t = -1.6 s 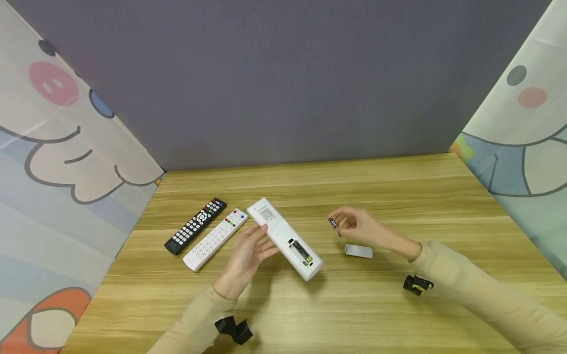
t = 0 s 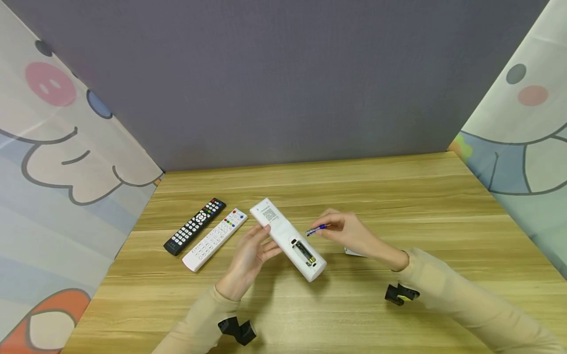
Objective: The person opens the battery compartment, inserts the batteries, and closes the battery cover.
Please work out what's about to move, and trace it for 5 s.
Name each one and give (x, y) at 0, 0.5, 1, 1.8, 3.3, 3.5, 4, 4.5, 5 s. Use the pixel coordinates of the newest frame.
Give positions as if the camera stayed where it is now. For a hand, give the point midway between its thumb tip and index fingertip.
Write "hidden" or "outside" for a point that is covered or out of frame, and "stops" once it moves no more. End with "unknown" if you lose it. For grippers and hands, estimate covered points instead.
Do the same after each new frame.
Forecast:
blue battery: (316, 229) (310, 235) (304, 247) (303, 253) (303, 259) stops
right hand: (314, 234) (309, 233) (301, 244) (297, 254) (301, 273) stops

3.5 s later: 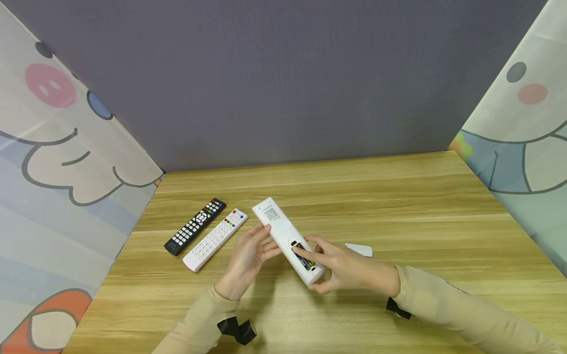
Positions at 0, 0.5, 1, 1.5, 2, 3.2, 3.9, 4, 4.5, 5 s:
right hand: (301, 274) (301, 275) (301, 274) (302, 277) (304, 277) (350, 251) (352, 254) (351, 255) (350, 254) (343, 251)

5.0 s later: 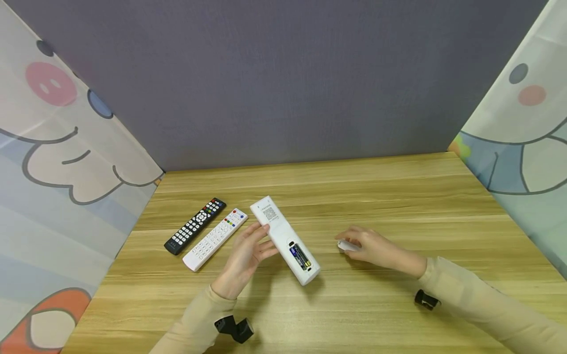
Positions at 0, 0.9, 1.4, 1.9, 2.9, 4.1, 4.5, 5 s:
white battery cover: (350, 247) (335, 247) (322, 244) (312, 247) (308, 248) (307, 251) (308, 253) hidden
right hand: (343, 251) (330, 244) (321, 241) (309, 245) (299, 250) (299, 260) stops

